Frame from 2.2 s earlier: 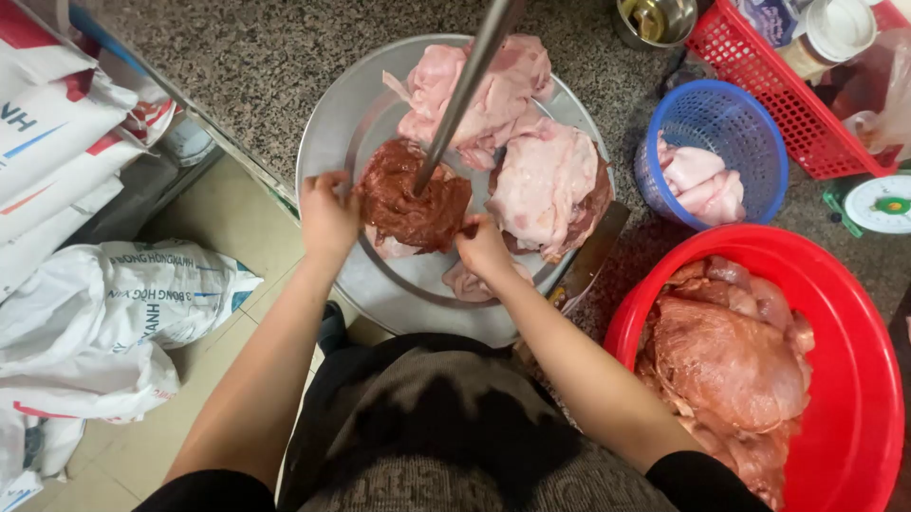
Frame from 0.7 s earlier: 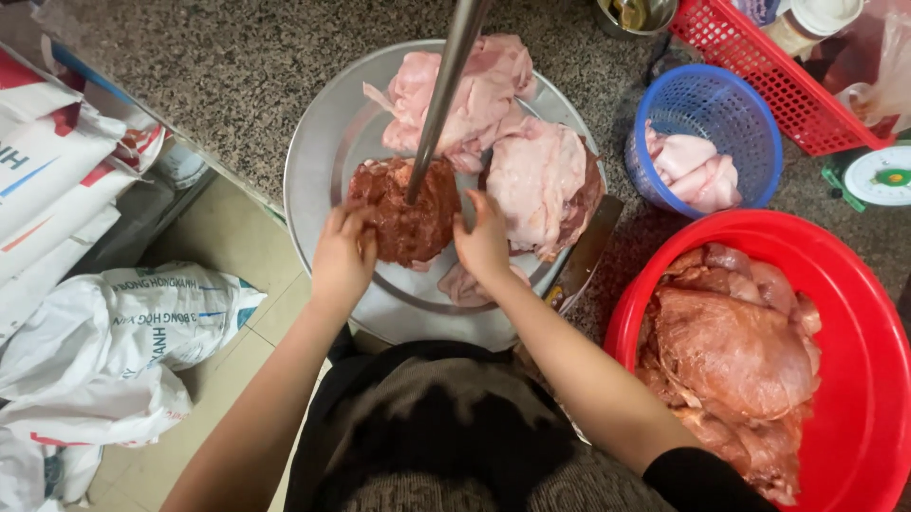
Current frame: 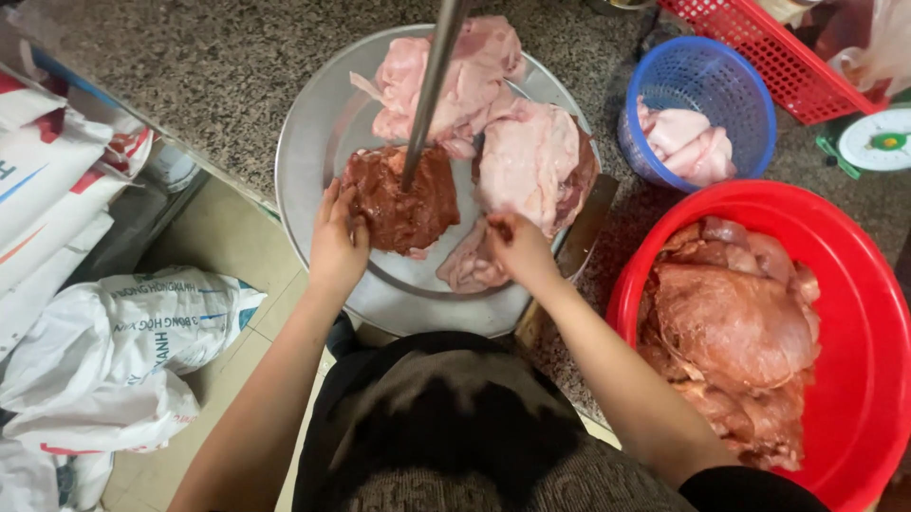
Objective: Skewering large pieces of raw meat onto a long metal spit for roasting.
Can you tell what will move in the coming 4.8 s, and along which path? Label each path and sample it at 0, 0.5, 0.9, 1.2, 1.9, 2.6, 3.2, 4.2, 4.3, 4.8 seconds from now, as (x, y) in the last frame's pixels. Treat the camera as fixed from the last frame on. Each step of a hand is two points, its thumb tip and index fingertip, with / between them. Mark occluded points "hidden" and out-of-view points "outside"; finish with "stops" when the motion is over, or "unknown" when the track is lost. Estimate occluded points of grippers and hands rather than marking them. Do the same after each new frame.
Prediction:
reddish marinated meat slice: (689, 398) (689, 398) (689, 398) (689, 398) (689, 398) (658, 365) (845, 379) (472, 257) (454, 249) (511, 185)
pink fat sheet with holes: (474, 260) (479, 267) (491, 276) (511, 260) (504, 260) (498, 267) (517, 271) (499, 287) stops
left hand: (360, 220)/(351, 187) (382, 247)/(386, 222) (467, 281)/(470, 250) (500, 289)/(507, 241) (495, 263)/(497, 254) (490, 268)/(491, 241) (530, 292)/(541, 264) (457, 227)/(463, 216) (443, 224)/(449, 209) (458, 130)/(477, 96)
right hand: (491, 228)/(491, 217) (502, 274)/(516, 266) (507, 258)/(509, 259) (539, 241)/(519, 257) (610, 294)/(617, 268) (644, 370)/(647, 368) (823, 367)/(812, 329) (498, 233)/(463, 204) (486, 218)/(454, 204) (533, 128)/(564, 34)

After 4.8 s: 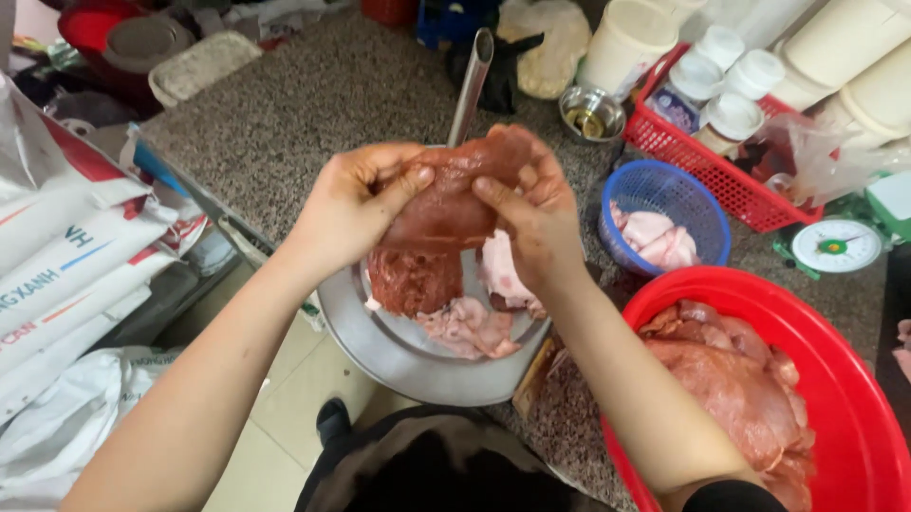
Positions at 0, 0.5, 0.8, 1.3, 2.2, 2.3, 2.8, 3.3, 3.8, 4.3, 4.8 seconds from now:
reddish marinated meat slice: (453, 196) (491, 49) (476, 83) (485, 92) (484, 107) (487, 99) (446, 90) (432, 87) (437, 97) (465, 106) (440, 171)
large knife with wooden handle: (541, 364) (541, 364) (541, 364) (541, 364) (571, 333) (572, 333) (521, 178) (486, 138) (486, 156) (576, 302) (577, 333)
left hand: (429, 182)/(443, 164) (453, 2)/outside (427, 49)/(453, 55) (440, 58)/(468, 104) (444, 81)/(452, 81) (441, 82)/(447, 76) (421, 91)/(430, 85) (425, 94)/(433, 79) (415, 114)/(426, 107) (448, 49)/(462, 55) (439, 158)/(447, 160)
right hand: (482, 186)/(500, 131) outside (521, 31)/(501, 21) (526, 78)/(508, 65) (531, 373)/(561, 355) (534, 381)/(568, 359) (560, 326)/(581, 270) (539, 291)/(552, 223) (534, 301)/(544, 237) (548, 348)/(567, 326) (526, 374)/(563, 350)

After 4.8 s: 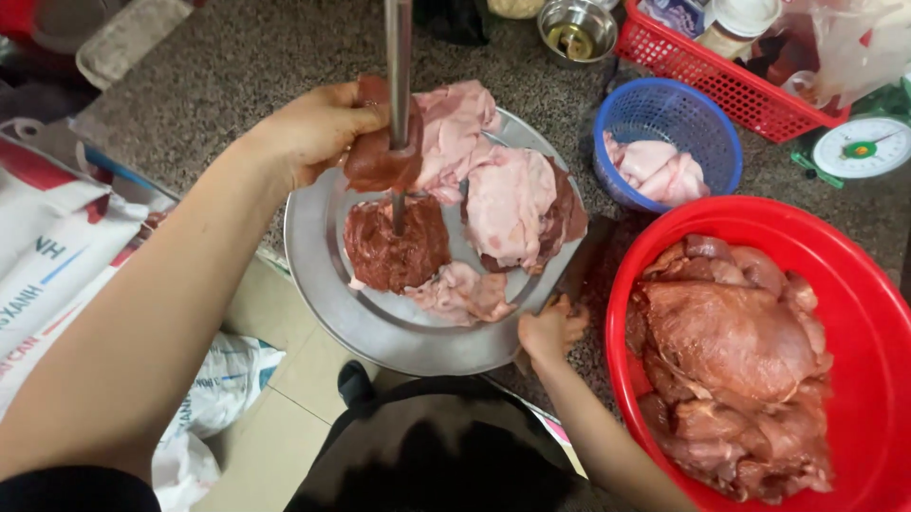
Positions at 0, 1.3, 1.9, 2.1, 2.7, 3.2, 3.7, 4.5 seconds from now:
reddish marinated meat slice: (384, 139) (402, 240) (410, 252) (411, 252) (389, 235) (392, 235) (386, 228) (397, 226)
left hand: (390, 113)/(402, 112) (370, 239)/(340, 223) (387, 226)/(361, 212) (386, 228)/(371, 213) (395, 254)/(385, 243) (393, 261)/(382, 246) (401, 270)/(394, 237) (402, 265)/(405, 242)
right hand: (528, 321)/(565, 292) (419, 223)/(418, 208) (433, 218)/(437, 220) (430, 213)/(435, 227) (422, 238)/(416, 226) (424, 240)/(417, 219) (418, 249)/(410, 227) (516, 283)/(518, 268)

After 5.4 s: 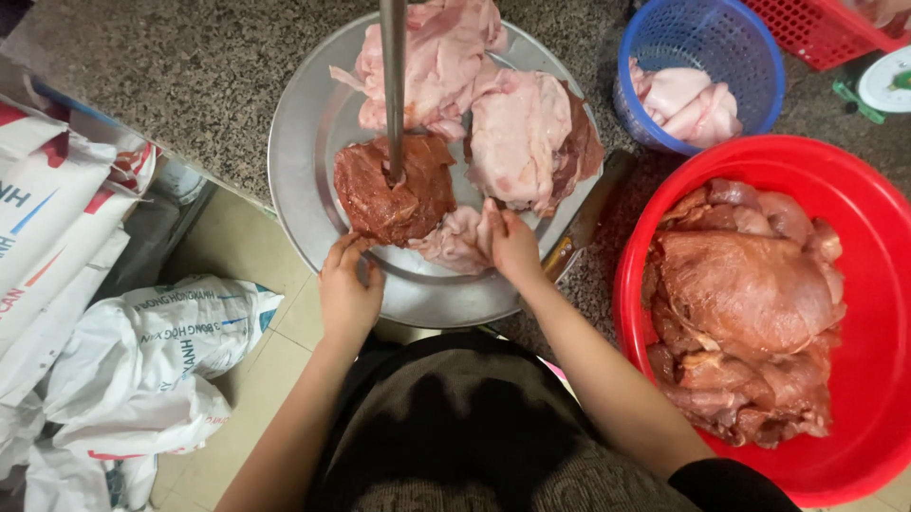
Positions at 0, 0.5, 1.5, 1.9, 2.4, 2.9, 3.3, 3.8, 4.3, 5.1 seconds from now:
pink fat sheet with holes: (460, 239) (499, 213) outside outside (193, 18) outside outside outside outside outside
large knife with wooden handle: (584, 223) (584, 223) (584, 223) (584, 223) (574, 237) (589, 140) (430, 75) outside (575, 208) (551, 231)
left hand: (373, 267)/(367, 242) (474, 236)/(460, 183) outside outside outside outside outside outside outside outside
right hand: (487, 212)/(493, 230) (506, 155)/(505, 161) outside outside (520, 269)/(560, 242) (519, 278)/(568, 233) (408, 290)/(448, 234) (399, 206)/(460, 143) (529, 278)/(563, 251) (498, 159)/(499, 138)

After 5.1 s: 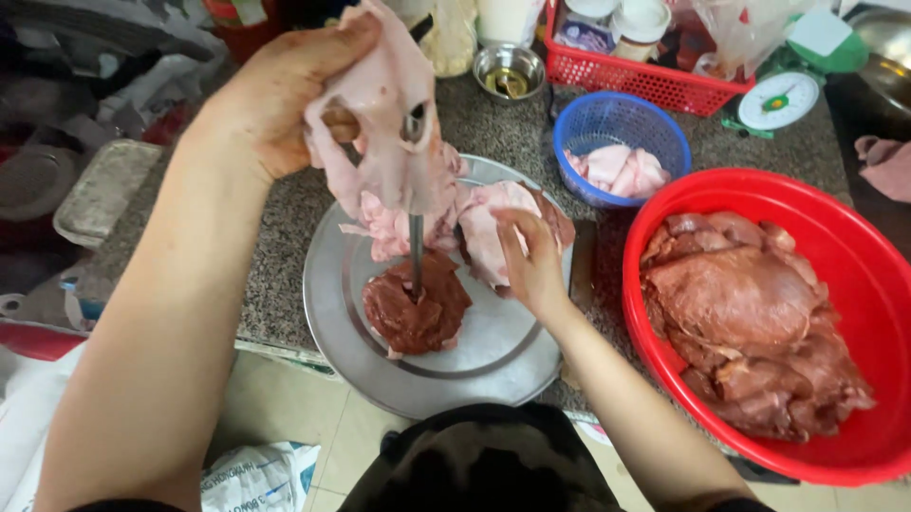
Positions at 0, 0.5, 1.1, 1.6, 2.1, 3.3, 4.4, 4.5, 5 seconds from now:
pink fat sheet with holes: (384, 117) (392, 116) (420, 266) (408, 296) (410, 299) (451, 193) (394, 234) stops
left hand: (366, 22)/(377, 54) (353, 39)/(373, 62) (390, 245)/(383, 253) (376, 251)/(373, 265) (369, 258)/(364, 263) (435, 147)/(430, 146) (398, 330)/(401, 319) (397, 332)/(400, 322) (394, 340)/(396, 329)
right hand: (500, 229)/(495, 215) (437, 80)/(404, 99) (441, 234)/(438, 239) (428, 250)/(428, 253) (434, 253)/(429, 251) (494, 157)/(487, 148) (517, 230)/(519, 222) (510, 212)/(516, 204) (488, 192)/(497, 188)

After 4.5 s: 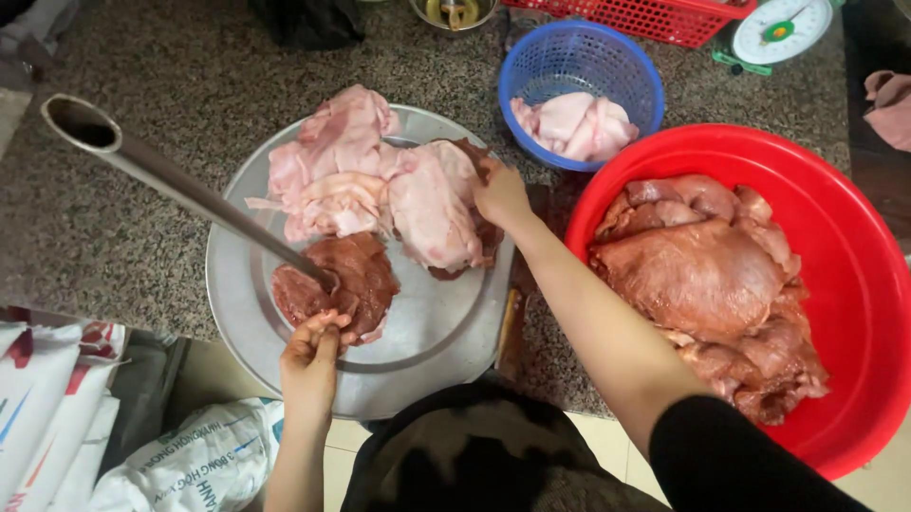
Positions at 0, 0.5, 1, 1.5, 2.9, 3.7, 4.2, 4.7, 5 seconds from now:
large knife with wooden handle: (521, 284) (521, 284) (521, 284) (521, 284) (504, 281) (26, 256) outside (445, 249) (504, 277)
pale oval fat sheet: (436, 205) (434, 208) (489, 84) (477, 216) (132, 141) outside outside (113, 167) (243, 200)
left hand: (330, 328)/(336, 315) (328, 336)/(331, 323) (367, 313)/(372, 294) (440, 242)/(442, 233) outside/(72, 54) (2, 182)/outside (28, 203)/outside (125, 111)/(153, 53) (263, 164)/(277, 156)
right hand: (471, 177)/(480, 166) (443, 155)/(456, 148) (493, 32)/(488, 26) (450, 111)/(447, 101) (484, 311)/(504, 281) (276, 408)/(272, 345) (195, 356)/(153, 288) (456, 293)/(477, 263) (497, 316)/(526, 280)

